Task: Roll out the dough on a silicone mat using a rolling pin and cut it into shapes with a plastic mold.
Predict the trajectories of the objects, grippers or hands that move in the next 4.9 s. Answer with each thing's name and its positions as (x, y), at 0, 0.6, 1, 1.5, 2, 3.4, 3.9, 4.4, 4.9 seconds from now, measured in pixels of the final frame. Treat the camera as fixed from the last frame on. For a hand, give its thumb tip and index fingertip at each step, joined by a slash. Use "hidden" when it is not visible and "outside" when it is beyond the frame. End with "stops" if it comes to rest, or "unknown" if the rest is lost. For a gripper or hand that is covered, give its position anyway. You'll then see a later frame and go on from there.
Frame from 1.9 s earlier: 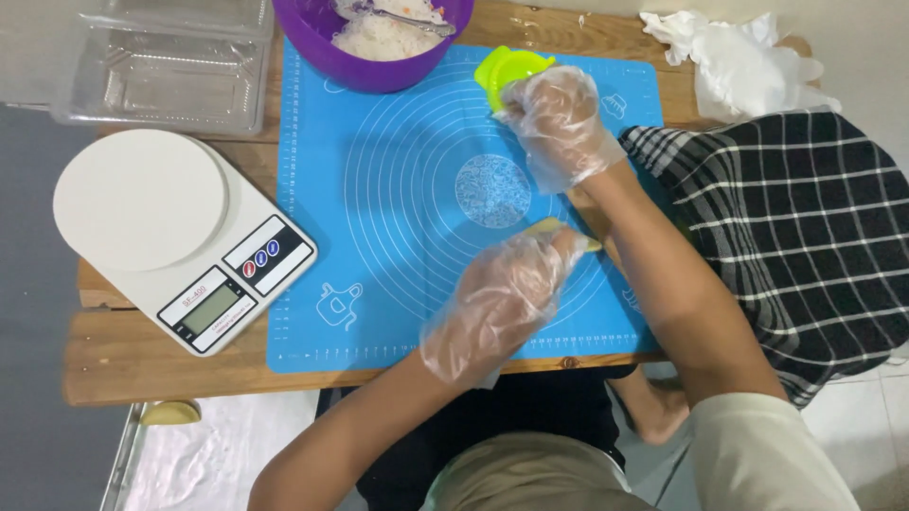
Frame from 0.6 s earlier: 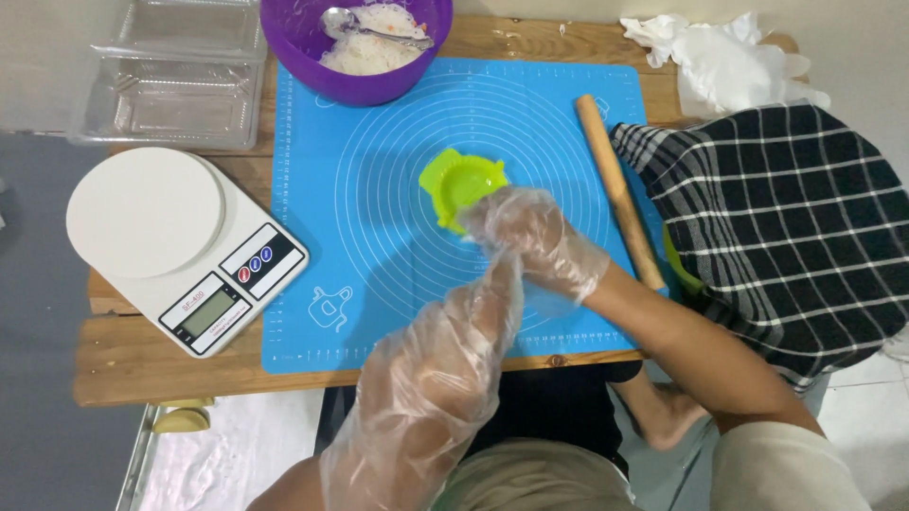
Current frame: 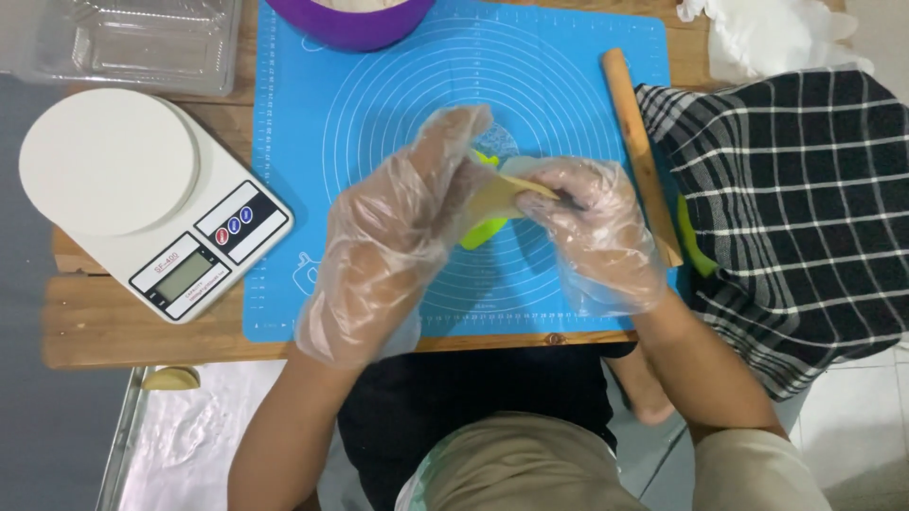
lime green plastic dumpling mold: (483, 213) (483, 213) (483, 213) (483, 213) (483, 213) (449, 236) (448, 235) (452, 242) (444, 243)
flat round yellow dough sheet: (494, 196) (467, 192) (465, 198) (469, 203) (466, 224) (457, 237) (459, 239) stops
left hand: (470, 191)/(463, 123) (439, 144)/(436, 119) (440, 180)/(429, 187) (443, 176)/(452, 153) (451, 226)/(457, 179) (446, 279)/(452, 146) (439, 270)/(439, 139) (437, 267)/(435, 138) (449, 290)/(442, 144)
right hand: (504, 200)/(511, 188) (483, 154)/(485, 145) (486, 152)/(483, 146) (514, 146)/(499, 133) (503, 253)/(481, 178) (474, 211)/(458, 150) (470, 218)/(450, 160) (460, 237)/(431, 176) (457, 263)/(429, 202)

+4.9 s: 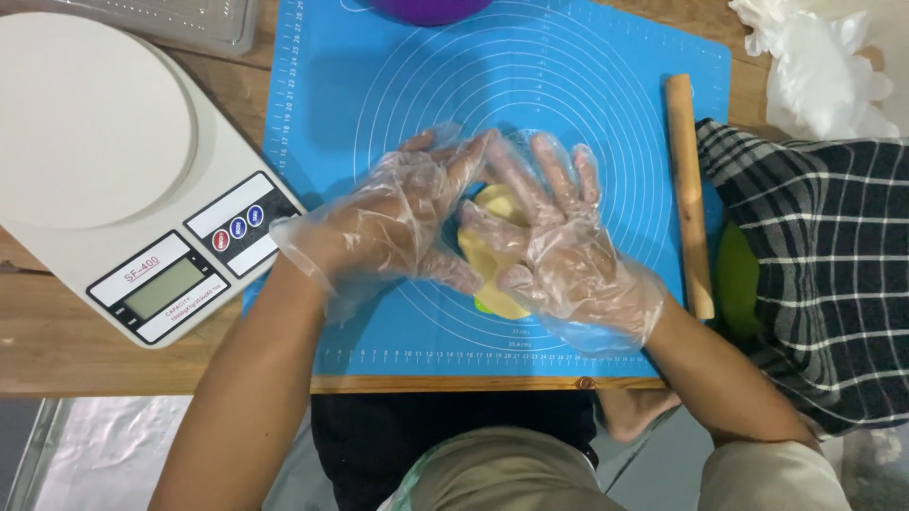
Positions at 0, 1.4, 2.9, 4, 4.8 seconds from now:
lime green plastic dumpling mold: (497, 251) (511, 262) (524, 247) (524, 252) (520, 259)
flat round yellow dough sheet: (497, 251) (507, 261) (514, 255) (511, 264) (508, 271)
left hand: (479, 297)/(495, 135) (498, 223)/(523, 174) (509, 307)/(531, 187) (502, 317)/(526, 177) (488, 315)/(521, 178)
right hand: (499, 271)/(472, 199) (491, 337)/(478, 266) (525, 372)/(529, 298) (562, 332)/(580, 249) (580, 314)/(605, 238)

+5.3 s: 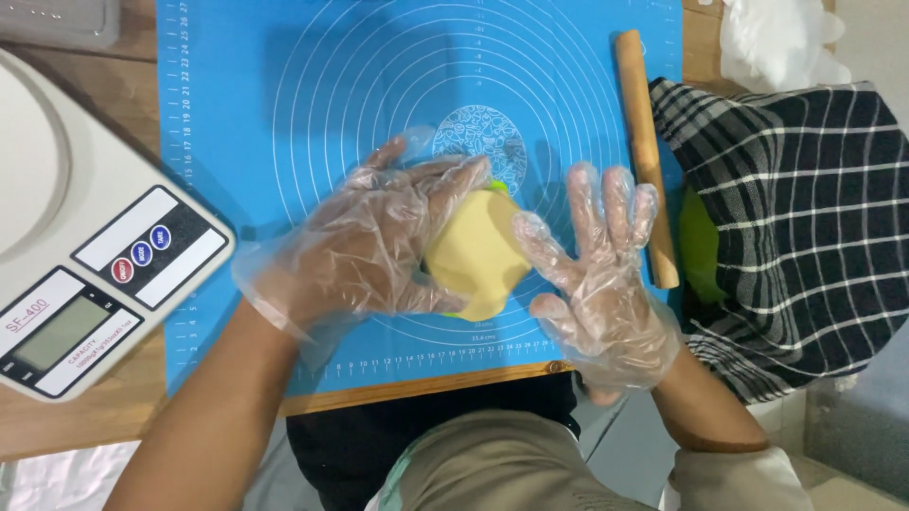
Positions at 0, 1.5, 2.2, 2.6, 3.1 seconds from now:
left hand: (474, 306)/(486, 160) (474, 197)/(481, 134) (473, 197)/(484, 152) (474, 202)/(486, 159) (477, 214)/(490, 164)
right hand: (533, 307)/(532, 225) (477, 203)/(515, 95) (484, 203)/(502, 110) (469, 216)/(497, 113) (476, 212)/(493, 111)

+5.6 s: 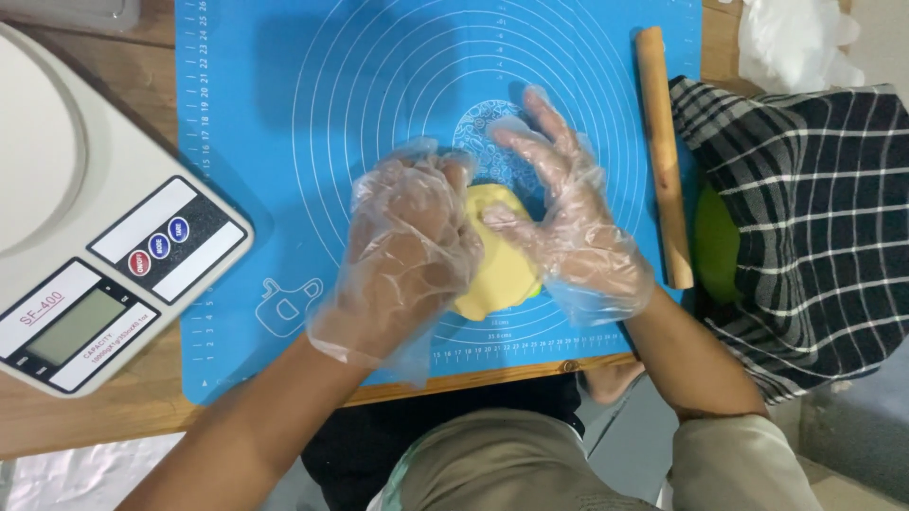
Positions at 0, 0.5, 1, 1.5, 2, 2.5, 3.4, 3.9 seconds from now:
lime green plastic dumpling mold: (490, 253) (486, 249) (482, 245) (479, 244) (482, 246) (483, 246) (492, 237) (496, 234)
flat round yellow dough sheet: (493, 251) (487, 250) (485, 244) (484, 244) (486, 246) (484, 246) (496, 233) (498, 228)
left hand: (431, 176)/(426, 172) (442, 187)/(462, 161) (467, 212)/(452, 159) (459, 206)/(462, 138) (469, 214)/(466, 157) (475, 213)/(460, 155) (467, 198)/(460, 166) (466, 203)/(450, 204)
right hand: (484, 212)/(494, 129) (490, 206)/(500, 131) (480, 199)/(487, 122) (462, 206)/(475, 113) (459, 211)/(468, 112) (503, 184)/(512, 87) (468, 203)/(482, 85) (477, 185)/(474, 99)

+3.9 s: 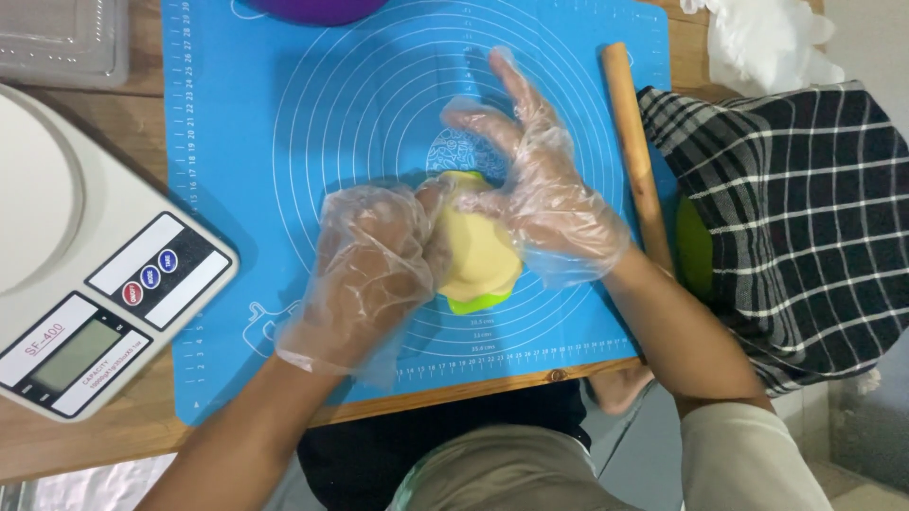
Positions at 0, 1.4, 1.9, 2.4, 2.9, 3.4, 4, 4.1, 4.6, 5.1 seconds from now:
left hand: (443, 217)/(429, 219) (434, 190)/(438, 154) (440, 199)/(431, 160) (442, 214)/(442, 164) (444, 214)/(444, 165) (437, 221)/(434, 162) (428, 219)/(432, 159) (427, 217)/(433, 161) (438, 217)/(421, 145) (440, 215)/(421, 149)
right hand: (450, 200)/(444, 121) (533, 197)/(504, 153) (477, 192)/(465, 140) (453, 204)/(461, 113) (419, 214)/(431, 112) (442, 203)/(439, 122) (452, 199)/(456, 123) (453, 201)/(457, 125) (457, 192)/(459, 123) (455, 203)/(452, 136)

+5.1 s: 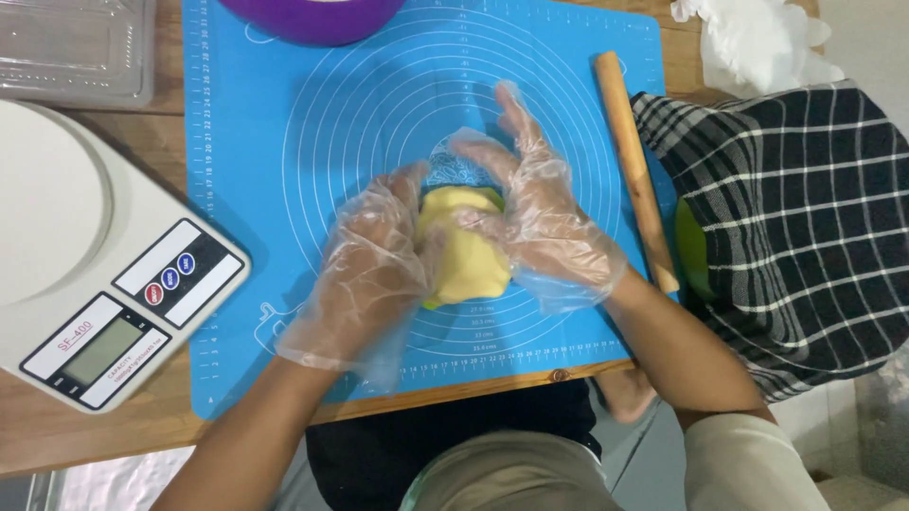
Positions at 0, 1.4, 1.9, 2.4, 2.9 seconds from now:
left hand: (441, 225)/(423, 162) (435, 211)/(418, 168) (429, 225)/(415, 160) (454, 219)/(436, 185) (441, 207)/(430, 163)
right hand: (455, 213)/(452, 149) (461, 201)/(494, 102) (460, 218)/(458, 154) (461, 207)/(458, 150) (470, 219)/(472, 141)

